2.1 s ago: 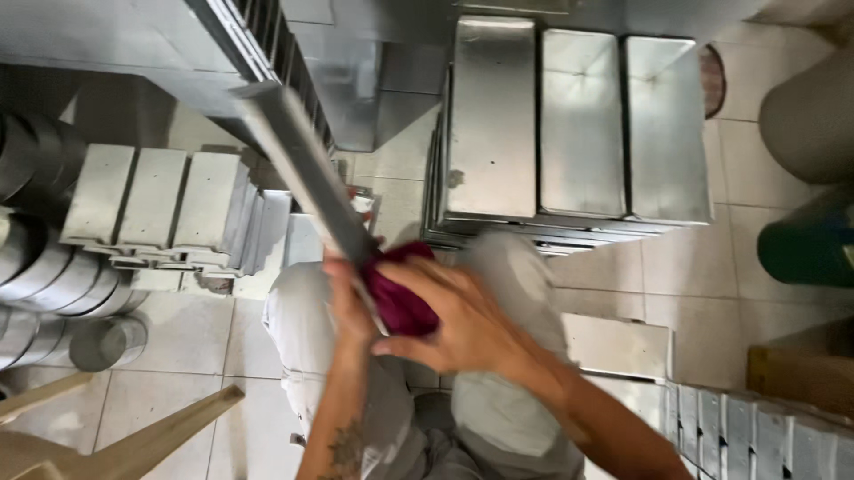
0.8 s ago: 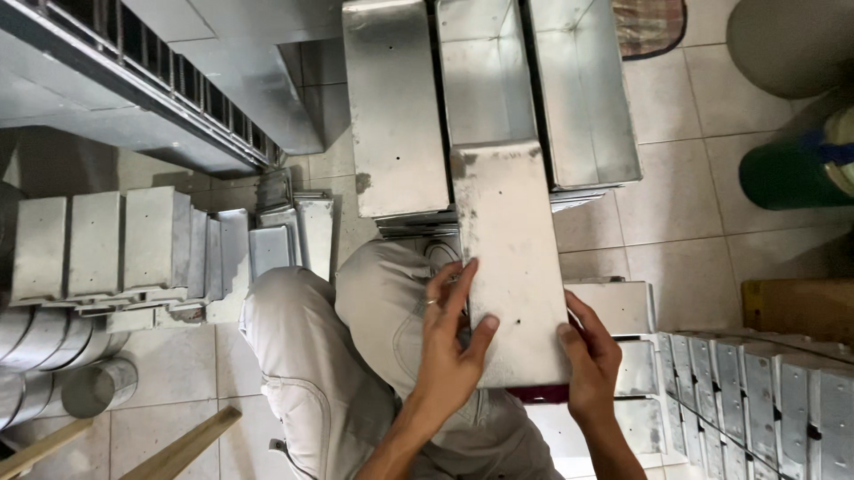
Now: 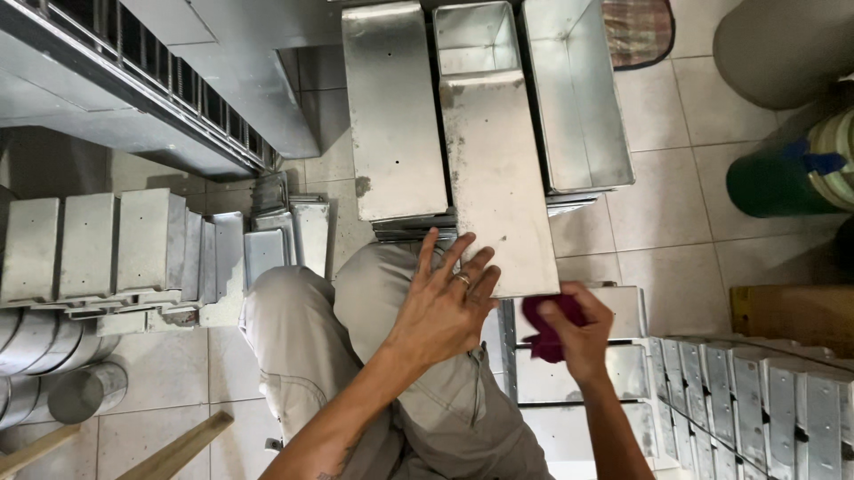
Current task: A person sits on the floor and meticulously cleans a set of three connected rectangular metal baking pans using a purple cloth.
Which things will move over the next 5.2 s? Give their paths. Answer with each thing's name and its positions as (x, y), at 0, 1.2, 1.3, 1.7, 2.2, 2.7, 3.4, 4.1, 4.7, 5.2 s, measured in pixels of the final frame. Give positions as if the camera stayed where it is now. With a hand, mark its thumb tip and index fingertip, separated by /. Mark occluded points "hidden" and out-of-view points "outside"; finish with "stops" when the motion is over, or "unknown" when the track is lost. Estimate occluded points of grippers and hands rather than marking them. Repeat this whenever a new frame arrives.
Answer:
flat metal pan lid: (498, 184) (486, 106) stops
flat metal pan lid: (266, 253) (266, 253) (266, 253) (266, 253) (260, 279) (263, 280) (195, 276) (221, 191) (208, 224) (196, 222)
purple cloth: (551, 324) (285, 245) (219, 233) (224, 226) (251, 226) (252, 230) (234, 239) (264, 230) (200, 230) (237, 184)
left hand: (501, 302)/(500, 278) (258, 242)/(265, 245) (215, 235)/(221, 238) (246, 254)/(239, 246) (294, 310)/(259, 289) (284, 318)/(261, 292) (204, 319)/(178, 295) (221, 233)/(211, 184) (189, 230)/(235, 201) (176, 227)/(235, 203)
right hand: (535, 307)/(542, 295) (277, 230)/(257, 216) (216, 215)/(185, 207) (231, 222)/(206, 213) (248, 214)/(225, 208) (248, 223)/(226, 217) (235, 224)/(204, 215) (247, 234)/(201, 231) (202, 245)/(147, 198) (238, 166)/(245, 129)

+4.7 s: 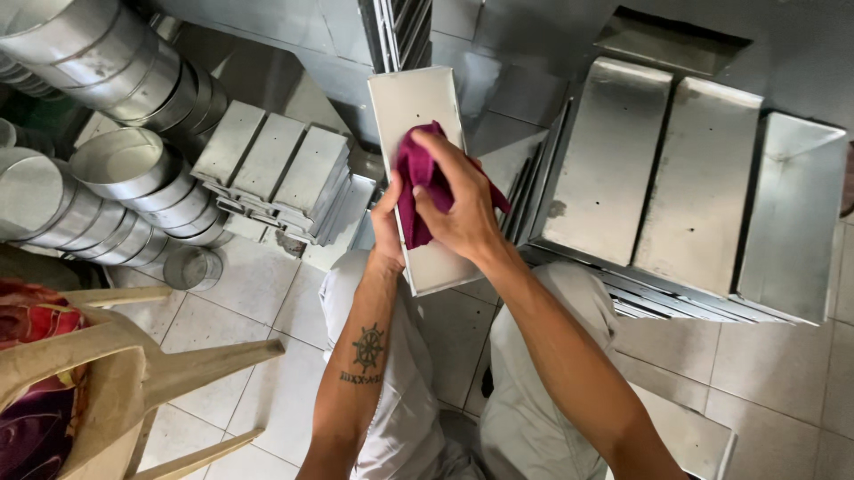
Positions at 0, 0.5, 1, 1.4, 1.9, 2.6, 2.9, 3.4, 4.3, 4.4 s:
flat metal pan lid: (427, 181) (417, 176) (421, 181) (435, 187) (449, 198) (415, 170) (394, 162) (405, 172) (439, 191) (453, 200)
purple cloth: (430, 184) (482, 161) (415, 191) (422, 158) (488, 119) (462, 174) (465, 202) (412, 191) (425, 180) (452, 134)
left hand: (396, 179)/(433, 172) (386, 173)/(431, 173) (392, 165)/(449, 152) (396, 182)/(462, 170) (422, 198)/(474, 217) (396, 170)/(405, 178) (371, 159)/(358, 159) (388, 165)/(422, 160) (405, 172)/(449, 158) (415, 188)/(458, 176)
right hand: (419, 196)/(415, 142) (493, 147)/(518, 122) (413, 217)/(396, 171) (408, 189)/(411, 140) (500, 114)/(496, 77) (446, 164)/(450, 138) (438, 195)/(436, 179) (416, 210)/(409, 163) (438, 197)/(421, 178) (451, 173)/(432, 138)

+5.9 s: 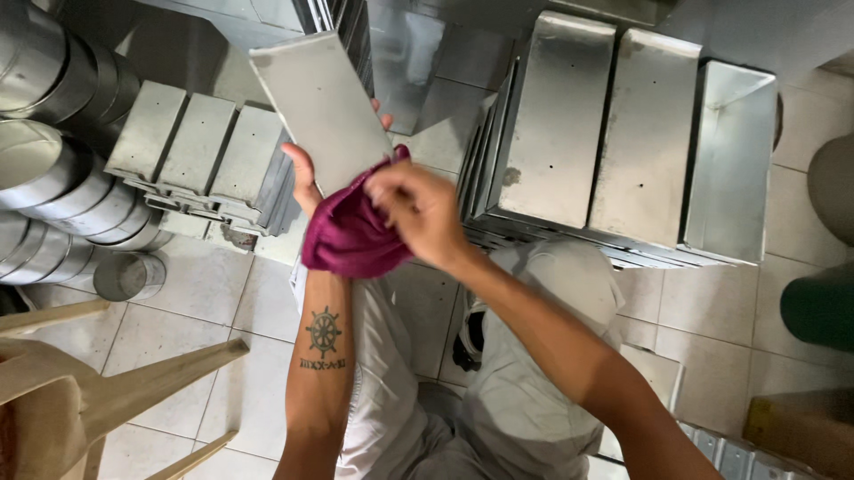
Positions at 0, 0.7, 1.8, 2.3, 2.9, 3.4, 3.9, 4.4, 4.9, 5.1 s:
flat metal pan lid: (334, 137) (354, 154) (354, 151) (368, 152) (373, 144) (386, 148) (369, 149) (379, 143) (416, 178) (396, 166)
purple cloth: (356, 227) (402, 194) (374, 138) (437, 146) (387, 173) (466, 113) (476, 141) (389, 171) (405, 99) (395, 117)
left hand: (283, 156)/(354, 114) (302, 143)/(366, 114) (306, 146)/(366, 123) (315, 148)/(370, 117) (328, 148)/(388, 114) (334, 145)/(414, 126) (313, 144)/(404, 120) (338, 142)/(402, 131) (381, 163)/(420, 153) (358, 163)/(410, 167)
right hand: (372, 198)/(363, 189) (421, 154)/(414, 151) (377, 177)/(361, 151) (479, 119)/(471, 133) (372, 198)/(360, 151) (483, 103)/(480, 87) (504, 109)/(500, 129) (384, 193)/(367, 157) (396, 123)/(399, 77) (404, 126)/(402, 96)

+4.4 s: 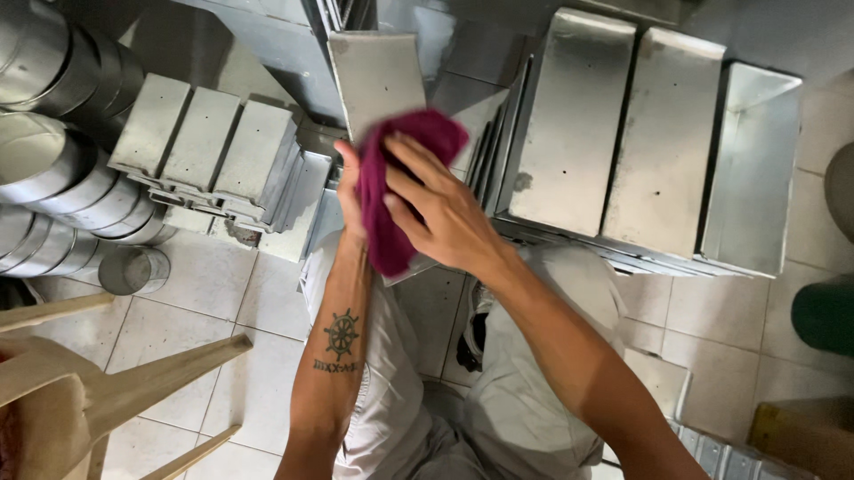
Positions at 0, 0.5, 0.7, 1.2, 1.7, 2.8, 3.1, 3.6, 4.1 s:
flat metal pan lid: (390, 149) (427, 184) (406, 172) (383, 159) (319, 135) (362, 137) (341, 131) (373, 142) (418, 181)
purple cloth: (400, 180) (418, 105) (407, 123) (399, 125) (403, 185) (389, 186) (372, 225) (391, 171) (458, 78)
left hand: (349, 148)/(414, 137) (391, 170)/(431, 158) (368, 169)/(421, 172) (342, 162)/(384, 142) (304, 128)/(273, 128) (322, 163)/(391, 128) (304, 158)/(368, 118) (364, 150)/(408, 138) (422, 220)/(433, 180)
right hand: (395, 202)/(378, 165) (408, 130)/(412, 82) (416, 132)/(414, 102) (401, 149)/(408, 109) (398, 207)/(398, 197) (403, 218)/(374, 194) (390, 248)/(372, 247) (389, 208)/(380, 170) (440, 130)/(436, 85)

